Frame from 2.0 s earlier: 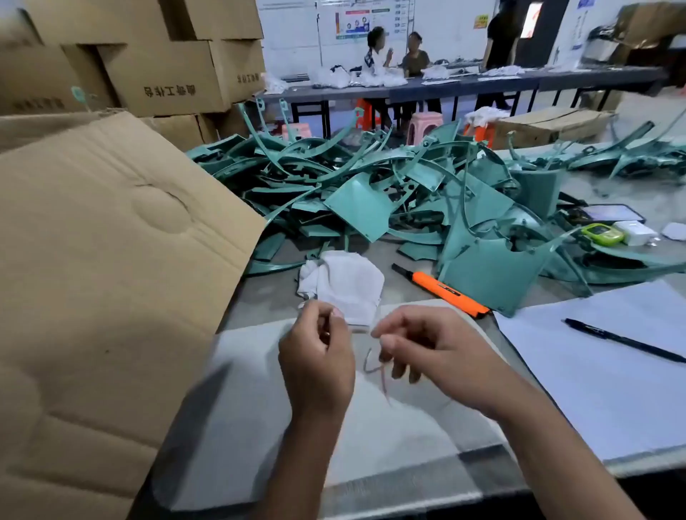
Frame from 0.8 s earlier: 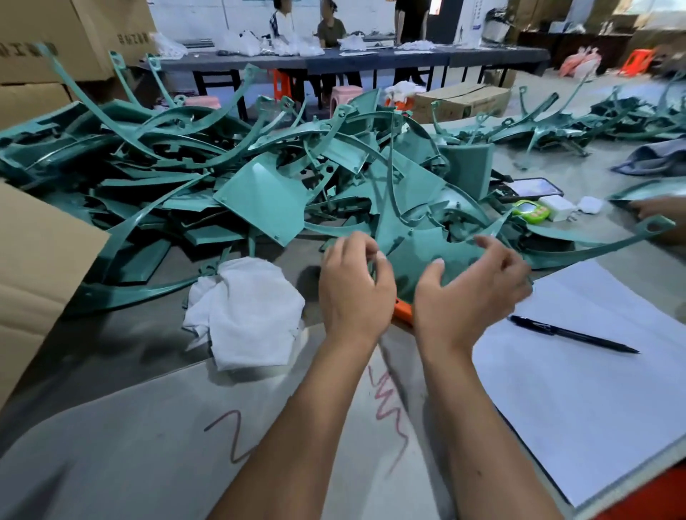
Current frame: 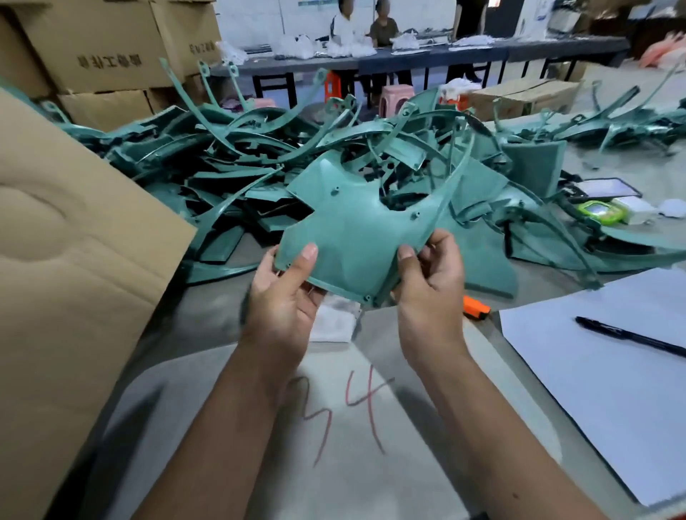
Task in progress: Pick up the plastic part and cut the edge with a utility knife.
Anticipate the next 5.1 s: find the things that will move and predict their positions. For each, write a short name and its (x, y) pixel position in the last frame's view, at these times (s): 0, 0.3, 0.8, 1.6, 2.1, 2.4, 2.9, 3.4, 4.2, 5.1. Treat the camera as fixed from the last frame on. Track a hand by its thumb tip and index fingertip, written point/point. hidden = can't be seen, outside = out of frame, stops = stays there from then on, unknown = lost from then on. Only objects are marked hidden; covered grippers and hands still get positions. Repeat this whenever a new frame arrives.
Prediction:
green plastic part: (354, 241) (240, 267) (245, 267) (267, 281) (259, 281) (265, 285) (254, 279) (259, 282) (252, 278) (248, 280)
orange utility knife: (472, 307) (400, 282) (407, 238) (333, 282) (304, 304) (347, 273) (298, 313) (324, 289) (433, 251) (442, 254)
left hand: (317, 248)/(306, 231) (238, 278)/(226, 252) (237, 274)/(231, 256) (257, 284)/(254, 276) (252, 286)/(257, 274) (258, 288)/(262, 279) (249, 283)/(252, 276) (249, 282)/(251, 272) (229, 278)/(240, 256) (232, 284)/(230, 256)
right hand: (401, 247)/(402, 237) (383, 272)/(393, 266) (423, 237)/(419, 246) (341, 274)/(360, 290) (308, 301)/(331, 304) (350, 265)/(370, 282) (303, 307)/(325, 316) (326, 283)/(346, 295) (434, 241)/(441, 271) (444, 246)/(452, 274)

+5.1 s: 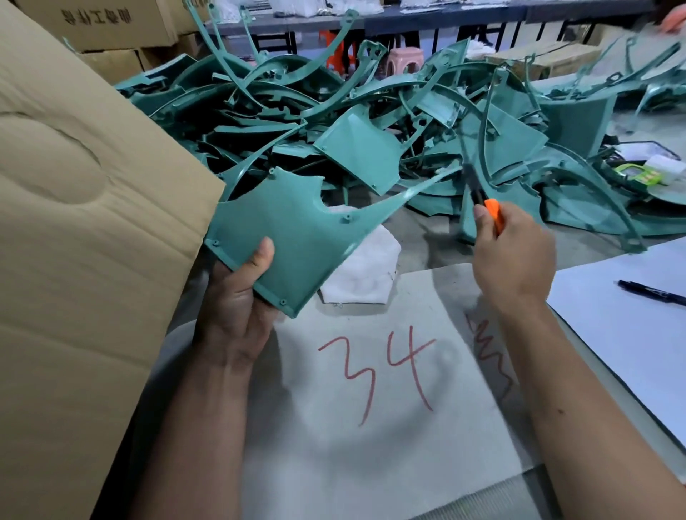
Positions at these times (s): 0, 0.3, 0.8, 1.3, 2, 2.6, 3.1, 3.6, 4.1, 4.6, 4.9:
green plastic part: (287, 236) (292, 237) (315, 274) (316, 283) (308, 279) (306, 283) (305, 280) (297, 274) (300, 277) stops
orange utility knife: (491, 211) (456, 207) (404, 250) (430, 236) (455, 221) (438, 235) (450, 225) (399, 252) (388, 262) (393, 259) (400, 255)
left hand: (270, 241)/(262, 213) (291, 255)/(285, 233) (301, 261)/(302, 269) (303, 264)/(303, 276) (296, 268)/(299, 264) (283, 270)/(296, 273) (277, 274)/(290, 275) (272, 275)/(286, 273) (271, 278)/(287, 275) (273, 272)/(285, 280) (275, 273)/(289, 280)
right hand: (488, 205)/(494, 236) (447, 206)/(452, 226) (397, 249)/(409, 254) (422, 232)/(430, 234) (453, 213)/(461, 223) (429, 228)/(439, 221) (443, 219)/(447, 221) (390, 252)/(407, 263) (381, 262)/(381, 268) (387, 267)/(382, 265) (392, 264)/(388, 263)

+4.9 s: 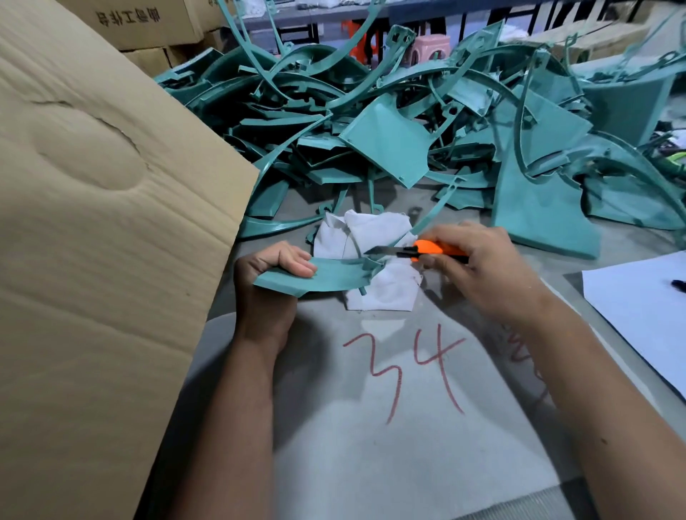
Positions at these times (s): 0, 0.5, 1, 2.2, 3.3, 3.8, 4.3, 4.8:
green plastic part: (327, 276) (314, 265) (318, 267) (322, 265) (336, 245) (361, 238) (351, 227) (309, 280)
orange utility knife: (429, 250) (411, 256) (416, 256) (426, 250) (397, 246) (442, 227) (485, 216) (527, 222)
left hand: (300, 267)/(315, 274) (288, 273)/(304, 263) (292, 270)/(309, 264) (292, 273)/(312, 262) (350, 246)/(349, 252) (352, 244)/(348, 252) (337, 234)/(342, 228) (288, 234)/(321, 253)
right hand: (420, 259)/(415, 258) (399, 253)/(412, 270) (408, 251)/(412, 269) (414, 246)/(433, 262) (392, 244)/(405, 265) (436, 225)/(444, 245) (481, 209)/(485, 231) (536, 180)/(508, 193)

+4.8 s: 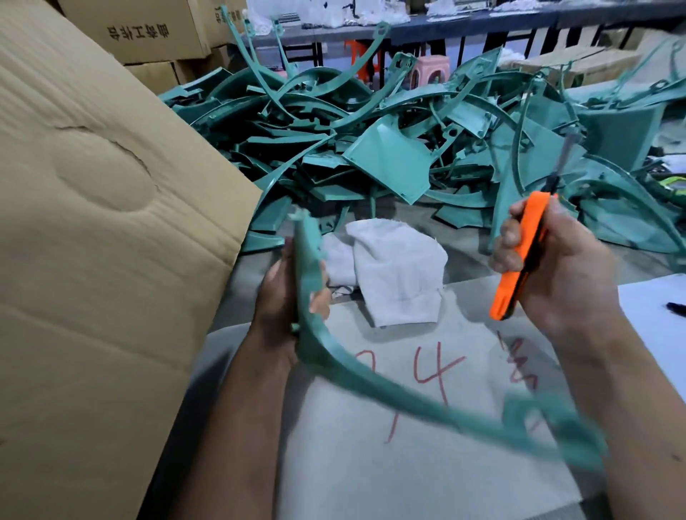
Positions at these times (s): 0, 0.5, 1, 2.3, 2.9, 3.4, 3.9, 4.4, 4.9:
green plastic part: (311, 295) (369, 349) (363, 358) (340, 216) (381, 236) (346, 213) (354, 208) (336, 209) (333, 210)
orange utility knife: (525, 244) (438, 272) (444, 267) (476, 266) (462, 259) (424, 259) (411, 274) (405, 283) (411, 274)
left hand: (292, 250)/(323, 268) (375, 270)/(352, 315) (370, 274)/(351, 319) (328, 245)/(334, 225) (364, 265)/(363, 251) (325, 246)/(335, 234) (330, 236)/(344, 238) (319, 235)/(330, 242) (316, 236)/(325, 245)
right hand: (533, 204)/(506, 216) (425, 270)/(435, 295) (432, 265)/(437, 292) (494, 200)/(451, 237) (422, 258)/(433, 254) (415, 260)/(416, 267) (403, 270)/(404, 274) (396, 276)/(397, 279) (402, 271)/(404, 274)

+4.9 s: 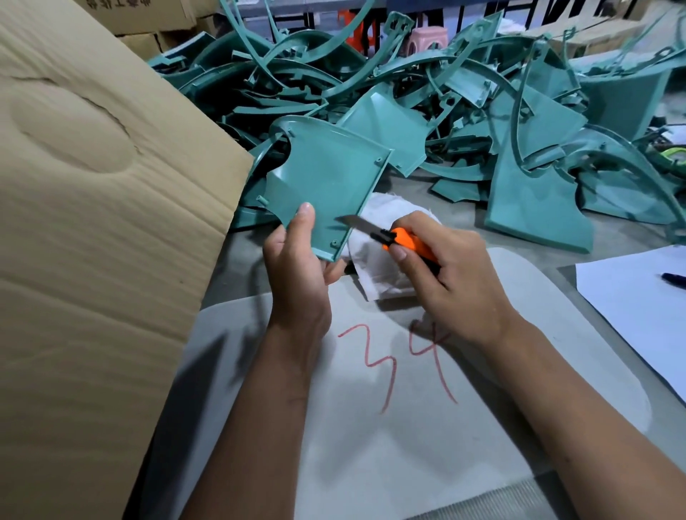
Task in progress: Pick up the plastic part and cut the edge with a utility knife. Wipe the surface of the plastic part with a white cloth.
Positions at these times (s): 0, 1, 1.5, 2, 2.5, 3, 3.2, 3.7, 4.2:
green plastic part: (325, 180) (333, 171) (301, 162) (337, 165) (360, 169) (339, 177) (349, 178) (387, 192) (362, 187)
orange utility knife: (405, 241) (499, 229) (536, 252) stops
white cloth: (381, 257) (381, 257) (380, 233) (429, 219) (404, 241) (387, 242) (391, 261) (438, 230) (397, 261)
left hand: (307, 208)/(317, 217) (322, 213)/(338, 209) (306, 210)/(318, 217) (345, 210)/(361, 205) (371, 230)/(376, 233) (361, 240)/(365, 228) (363, 229)/(375, 230) (395, 247)/(388, 259) (370, 239)/(381, 229)
right hand: (397, 243)/(399, 246) (482, 229)/(499, 218) (404, 249)/(399, 241) (417, 232)/(422, 226) (397, 245)/(394, 237) (388, 258)/(380, 262) (401, 267)/(411, 269) (431, 233)/(435, 232) (406, 264)/(415, 270)

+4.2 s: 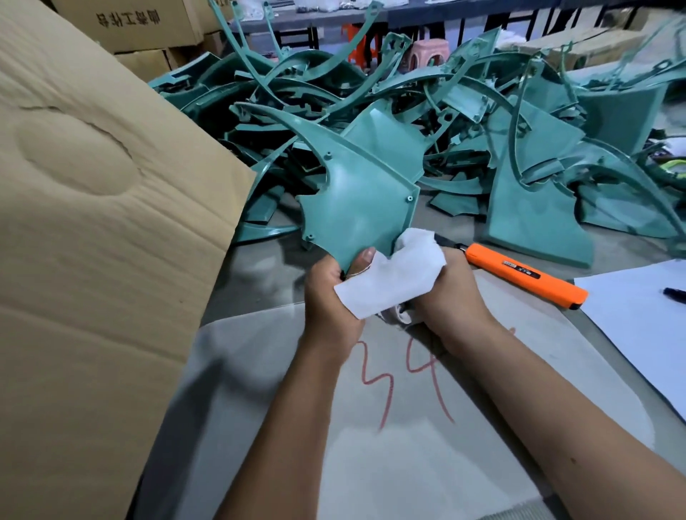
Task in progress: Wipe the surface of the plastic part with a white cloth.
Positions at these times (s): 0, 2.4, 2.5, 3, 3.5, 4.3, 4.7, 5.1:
green plastic part: (359, 204) (359, 208) (356, 211) (335, 212) (373, 239) (379, 245) (395, 250) (395, 237)
white cloth: (394, 277) (398, 278) (428, 248) (443, 232) (472, 222) (462, 244) (468, 237) (533, 216)
left hand: (367, 255)/(379, 244) (361, 248)/(356, 229) (365, 254)/(364, 236) (345, 244)/(341, 226) (369, 275)/(371, 243) (362, 262)/(376, 264) (385, 273)/(387, 247) (362, 262)/(360, 265)
right hand: (404, 279)/(412, 286) (403, 261)/(402, 261) (420, 258)/(415, 249) (420, 250)/(427, 228) (450, 223)/(451, 214) (454, 250)/(457, 230) (451, 233)/(459, 226) (524, 190)/(520, 187)

